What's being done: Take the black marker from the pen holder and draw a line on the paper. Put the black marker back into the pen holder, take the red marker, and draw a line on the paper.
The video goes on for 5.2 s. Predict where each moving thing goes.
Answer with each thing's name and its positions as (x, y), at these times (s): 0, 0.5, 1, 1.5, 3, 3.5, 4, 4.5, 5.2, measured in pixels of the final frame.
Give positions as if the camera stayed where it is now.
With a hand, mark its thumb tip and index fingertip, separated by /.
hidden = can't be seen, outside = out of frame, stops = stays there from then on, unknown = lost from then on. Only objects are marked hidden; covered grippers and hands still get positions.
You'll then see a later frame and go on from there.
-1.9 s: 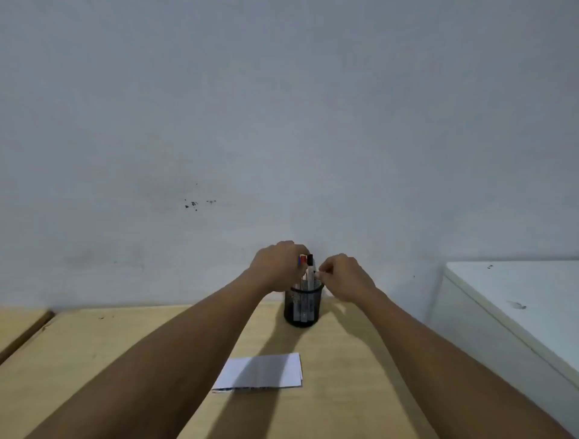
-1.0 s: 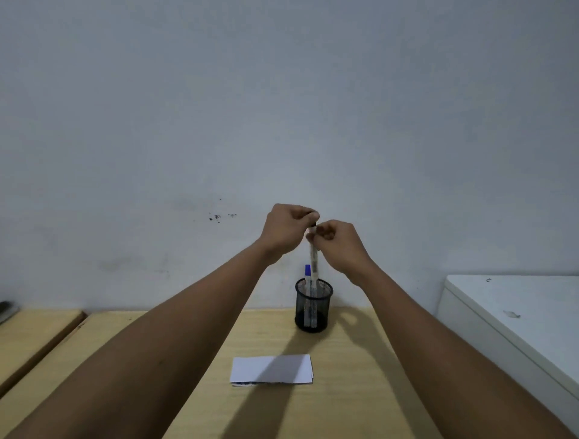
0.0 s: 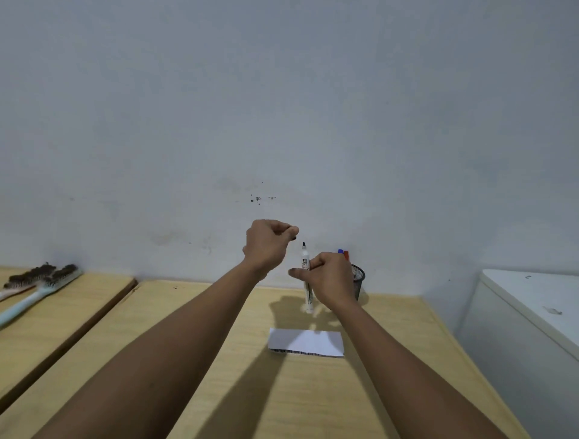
black marker: (307, 277) (309, 287) (309, 281) (300, 305) (305, 289) (320, 277) (368, 255) (393, 238) (368, 243)
black marker cap: (293, 237) (275, 275) (258, 312) (256, 312) (256, 312) (267, 300) (323, 264) (346, 241) (371, 220)
left hand: (298, 227)/(297, 232) (261, 303)/(260, 302) (269, 326)/(259, 318) (273, 339)/(269, 337) (272, 332)/(261, 329) (269, 295)/(268, 298) (317, 265)/(321, 260) (347, 246)/(343, 240) (344, 248)/(343, 237)
right hand: (289, 270)/(307, 275) (298, 276)/(315, 267) (305, 286)/(303, 275) (287, 314)/(291, 323) (290, 291)/(288, 298) (304, 277)/(298, 285) (342, 253)/(337, 259) (362, 226)/(356, 247) (364, 236)/(371, 212)

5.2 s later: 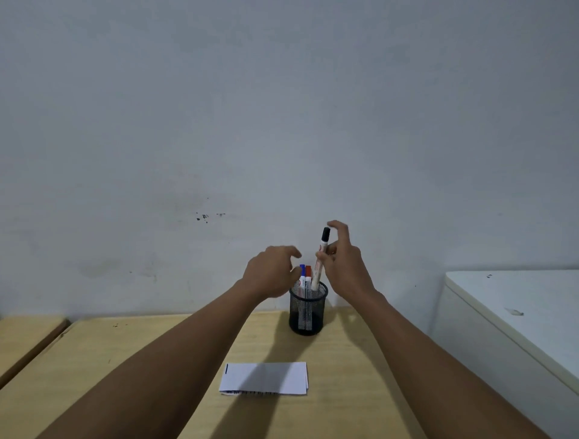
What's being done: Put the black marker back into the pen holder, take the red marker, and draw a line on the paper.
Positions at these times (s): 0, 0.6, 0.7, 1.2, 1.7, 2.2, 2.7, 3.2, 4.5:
black marker: (320, 262) (316, 295) (316, 294) (309, 296) stops
red marker: (308, 296) (308, 296) (309, 294) (293, 259) (282, 258) (274, 267) (277, 304) (281, 326) (255, 341)
black marker cap: (326, 234) (316, 269) (316, 269) hidden hidden hidden (310, 269) stops
red marker cap: (308, 271) (308, 271) (308, 269) (277, 240) (244, 254) (235, 261) (220, 311) (210, 350) (207, 353)
left hand: (301, 265)/(300, 253) (309, 274)/(309, 268) (308, 270)/(309, 265) (277, 228)/(277, 231) (239, 242)/(243, 251) (233, 252)/(236, 261) (216, 308)/(214, 310) (214, 349)/(206, 326) (222, 383)/(220, 374)
right hand: (321, 251)/(326, 225) (319, 271)/(315, 259) (324, 269)/(315, 259) (298, 271)/(303, 254) (266, 245)/(265, 247) (252, 262)/(254, 259) (258, 310)/(257, 299) (264, 328)/(266, 329) (235, 350)/(237, 360)

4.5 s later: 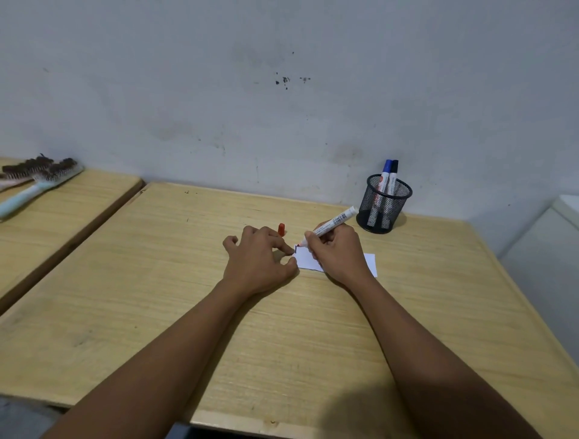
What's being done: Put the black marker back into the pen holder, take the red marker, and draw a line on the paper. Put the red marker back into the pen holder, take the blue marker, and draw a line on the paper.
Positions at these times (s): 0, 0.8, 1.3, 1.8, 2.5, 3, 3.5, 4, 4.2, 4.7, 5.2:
red marker: (328, 226) (345, 208) (359, 195) (440, 171) (468, 134) (419, 170) (402, 193) stops
blue marker: (382, 191) (382, 191) (382, 191) (382, 191) (382, 191) (382, 191) (389, 176) (412, 117) (415, 139) (383, 181) (373, 226)
red marker cap: (281, 229) (281, 229) (321, 210) (375, 185) (440, 120) (420, 148) (401, 167) stops
blue marker cap: (387, 166) (387, 166) (387, 166) (387, 166) (387, 166) (387, 166) (386, 153) (348, 109) (346, 131) (307, 169) (278, 232)
left hand: (296, 256)/(291, 249) (297, 256)/(292, 251) (289, 221)/(288, 225) (371, 186)/(375, 182) (461, 122)/(454, 105) (394, 168)/(386, 160) (392, 158)/(384, 141) (367, 98)/(360, 110) (368, 121)/(361, 132) (314, 152)/(308, 164) (280, 234)/(278, 217)
right hand: (308, 231)/(308, 240) (321, 212)/(319, 218) (335, 197)/(331, 205) (397, 172)/(387, 184) (434, 140)/(437, 133) (413, 162)/(418, 138) (419, 158)/(414, 143) (412, 125)/(408, 122) (389, 133)/(387, 132) (355, 181)/(354, 169) (348, 229)/(352, 223)

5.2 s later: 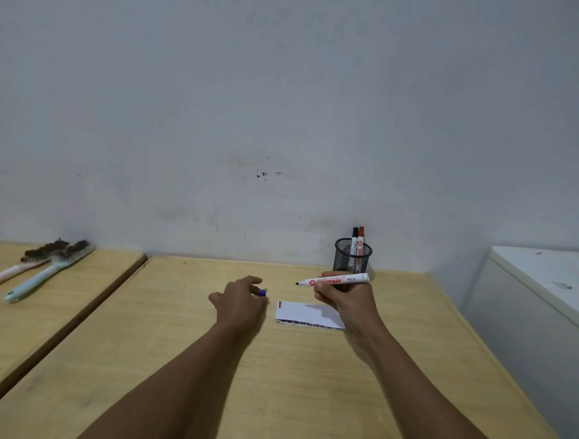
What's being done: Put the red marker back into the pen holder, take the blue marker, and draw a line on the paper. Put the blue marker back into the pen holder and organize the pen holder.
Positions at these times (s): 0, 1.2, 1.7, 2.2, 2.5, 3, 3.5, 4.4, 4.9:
blue marker: (334, 281) (308, 285) (307, 287) (320, 261) (333, 261) (370, 220) (394, 206) (377, 197) (372, 215)
blue marker cap: (262, 292) (263, 293) (263, 293) (263, 293) (283, 273) (326, 231) (351, 216) (374, 175) (376, 196)
left hand: (264, 294)/(262, 279) (278, 311)/(276, 311) (278, 312)/(275, 310) (276, 296)/(266, 304) (267, 283)/(266, 286) (319, 230)/(326, 226) (352, 219)/(352, 216) (363, 183)/(360, 170) (359, 255)/(339, 223)
right hand: (316, 285)/(320, 279) (290, 292)/(292, 296) (291, 297)/(293, 302) (301, 266)/(302, 271) (313, 265)/(313, 271) (342, 222)/(338, 229) (366, 199)/(361, 218) (368, 194)/(371, 190) (367, 213)/(374, 188)

